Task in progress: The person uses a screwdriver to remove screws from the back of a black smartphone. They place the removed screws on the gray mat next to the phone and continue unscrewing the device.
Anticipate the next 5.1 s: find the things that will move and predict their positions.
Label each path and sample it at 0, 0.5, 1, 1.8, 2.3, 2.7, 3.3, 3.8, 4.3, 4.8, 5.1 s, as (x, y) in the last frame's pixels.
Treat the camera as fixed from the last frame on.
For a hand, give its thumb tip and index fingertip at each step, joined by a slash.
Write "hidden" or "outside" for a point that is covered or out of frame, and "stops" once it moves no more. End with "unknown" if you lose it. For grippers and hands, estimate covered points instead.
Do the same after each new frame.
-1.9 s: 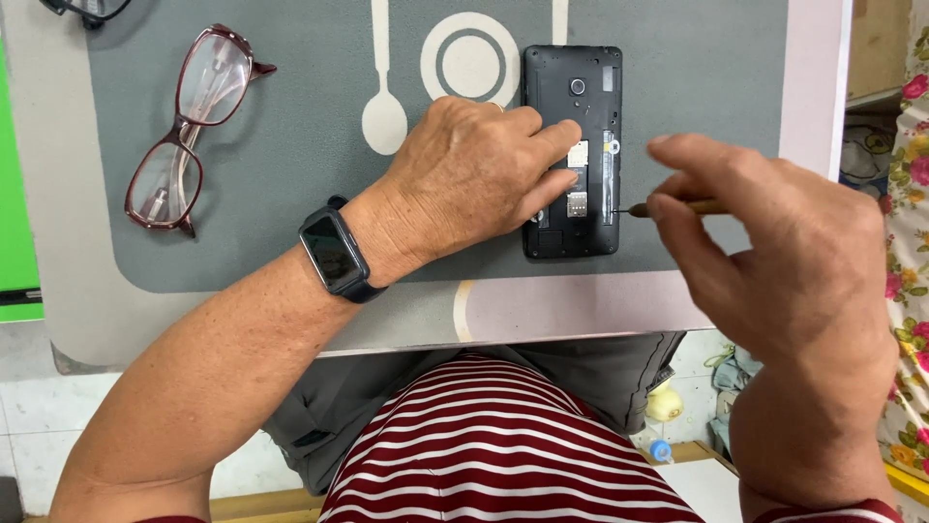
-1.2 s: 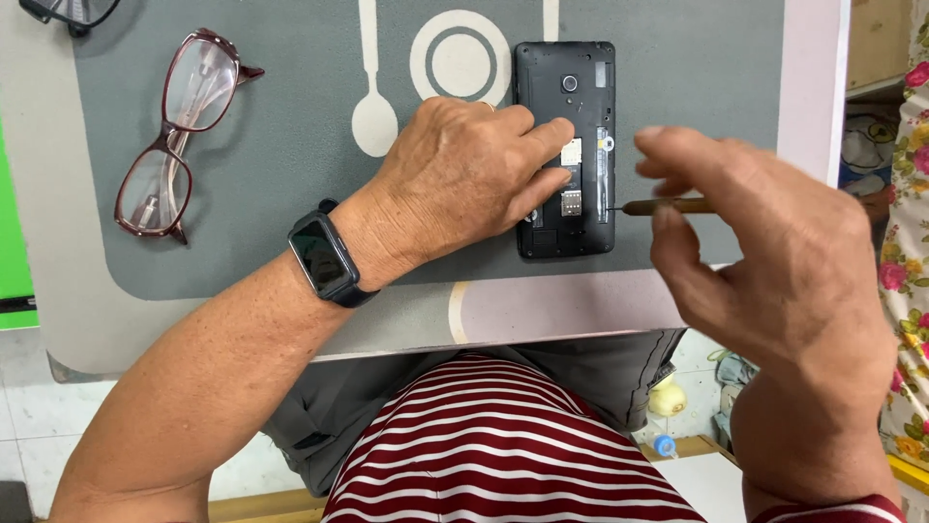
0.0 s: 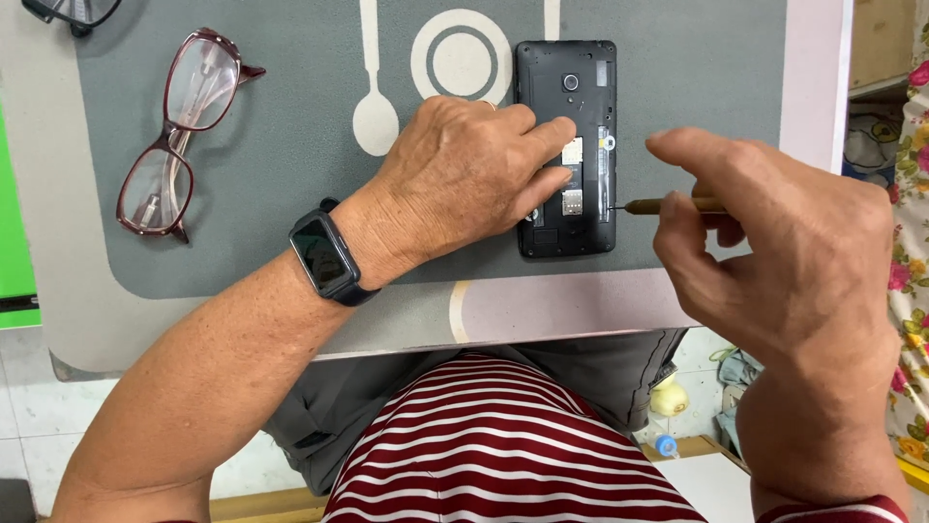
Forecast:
right hand: (697, 188)/(657, 148) (655, 184)/(647, 154) (670, 201)/(619, 180) (653, 176)/(660, 150) (679, 175)/(654, 145) (666, 191)/(641, 159) (653, 176)/(653, 142) (659, 196)/(628, 182) (657, 171)/(671, 143) (685, 187)/(660, 143) (684, 179)/(664, 153)

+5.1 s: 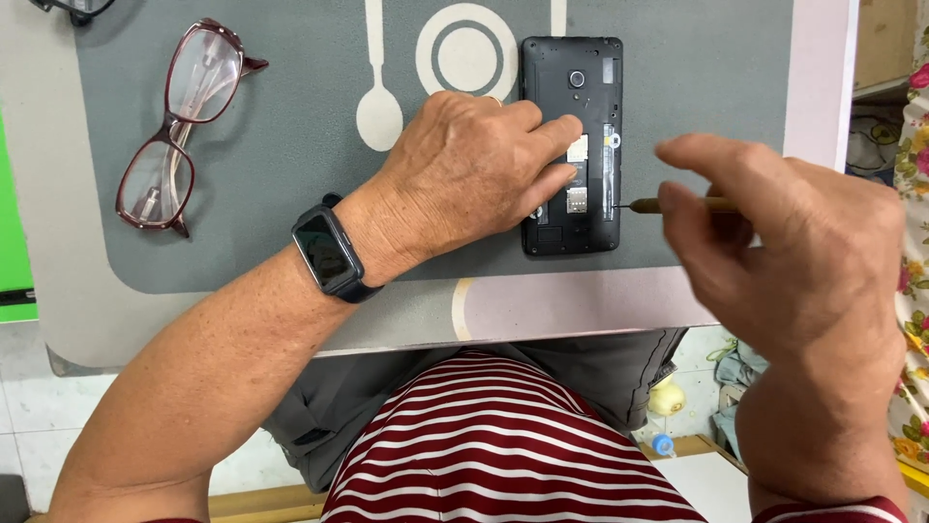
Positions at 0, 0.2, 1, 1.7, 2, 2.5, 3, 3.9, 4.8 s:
gold precision screwdriver: (705, 205) (706, 202) (709, 198) (732, 203) (782, 140) outside outside outside (783, 219)
tiny black screw: hidden hidden (614, 207) (631, 206) (659, 139) outside outside outside hidden
left hand: (570, 164)/(543, 144) (571, 162)/(542, 145) (567, 168)/(544, 143) (565, 167)/(555, 133) (564, 163)/(553, 137) (529, 23)/outside outside outside (586, 98)/(602, 66)
right hand: (691, 179)/(671, 152) (677, 167)/(679, 149) (671, 173)/(691, 120) (695, 182)/(726, 117) (760, 117)/(864, 22) outside outside outside (805, 179)/(880, 124)

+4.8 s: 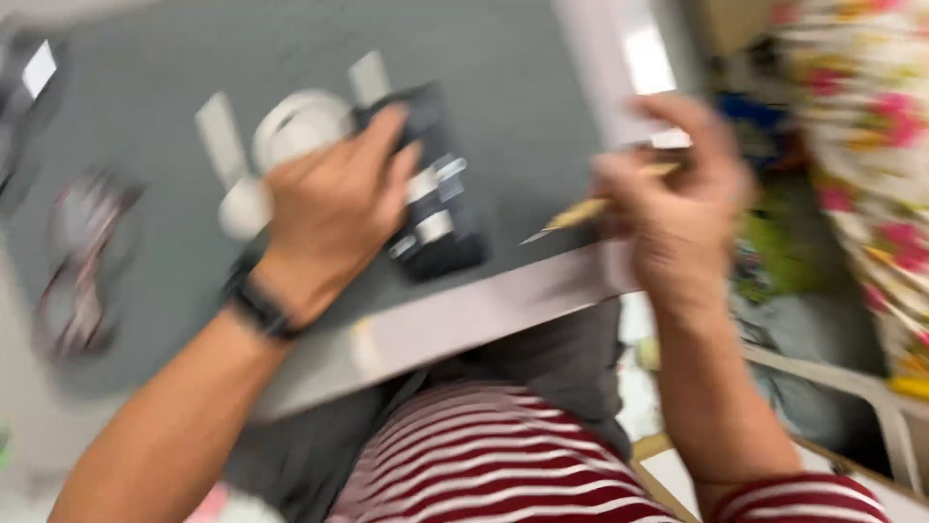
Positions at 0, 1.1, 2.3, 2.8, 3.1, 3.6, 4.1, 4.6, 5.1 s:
gold precision screwdriver: (598, 203) (533, 259) (503, 263) (499, 263) (506, 259) (513, 254) (514, 255) (509, 263) (518, 258)
left hand: (403, 148)/(402, 121) (410, 153)/(382, 116) (436, 169)/(382, 135) (437, 172)/(382, 140) (436, 170)/(381, 141) (434, 169)/(381, 148) stops
right hand: (601, 165)/(636, 107) (503, 237)/(522, 218) (492, 250)/(464, 245) (485, 238)/(457, 242) (480, 250)/(465, 233) (486, 257)/(479, 213) (499, 249)/(477, 232) (506, 261)/(461, 248) (494, 247)/(485, 230)

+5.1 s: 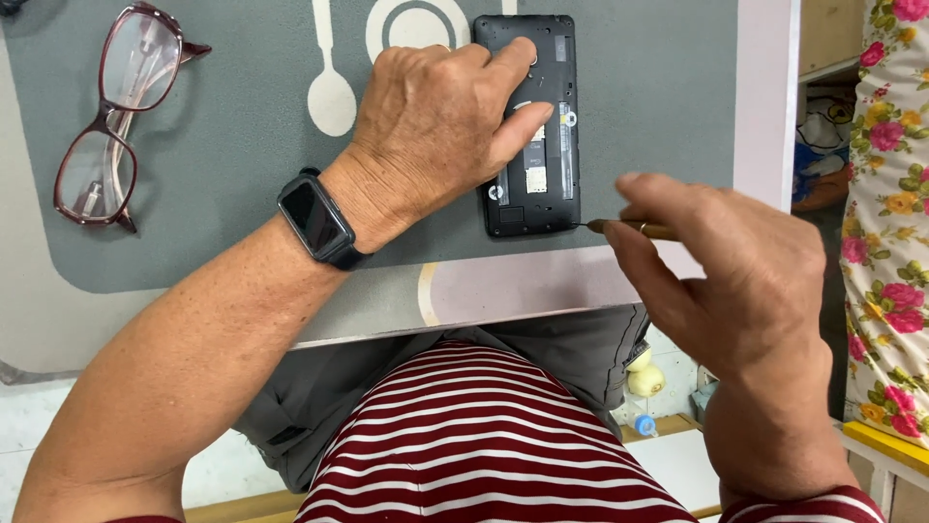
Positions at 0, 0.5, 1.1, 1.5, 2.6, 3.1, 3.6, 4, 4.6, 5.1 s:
right hand: (622, 214)/(627, 192) (652, 207)/(622, 195) (661, 195)/(632, 208) (669, 198)/(632, 201) (629, 236)/(598, 215) (600, 226)/(617, 194) (634, 244)/(588, 222) (610, 242)/(594, 213) (629, 235)/(607, 213) (614, 226)/(659, 247)

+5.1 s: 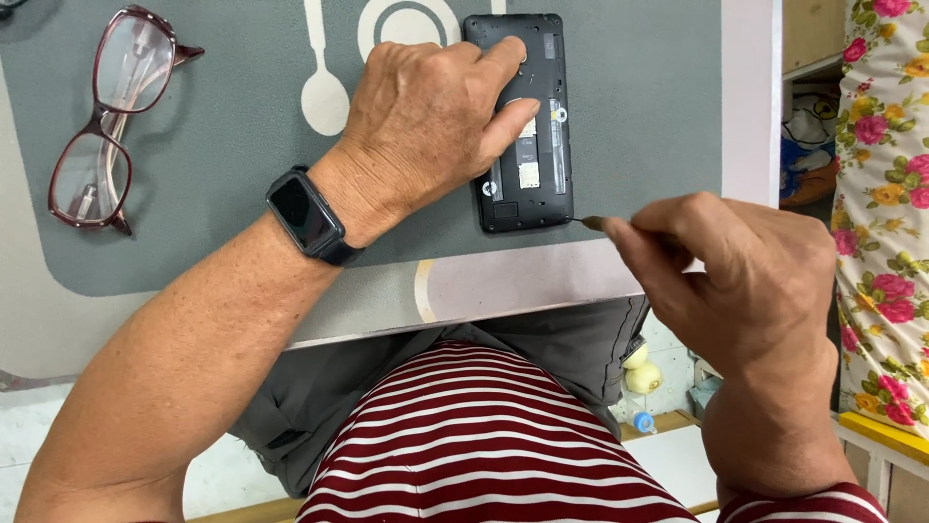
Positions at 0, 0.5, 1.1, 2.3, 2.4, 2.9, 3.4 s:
left hand: (530, 106)/(493, 77) (533, 106)/(491, 78) (532, 110)/(491, 80) (536, 106)/(485, 86) (540, 107)/(481, 84) (558, 118)/(467, 114) (542, 112)/(489, 69)
right hand: (606, 218)/(651, 237) (625, 199)/(626, 221) (634, 219)/(608, 204) (635, 202)/(614, 196) (646, 214)/(612, 189) (616, 213)/(598, 201) (611, 213)/(615, 185)

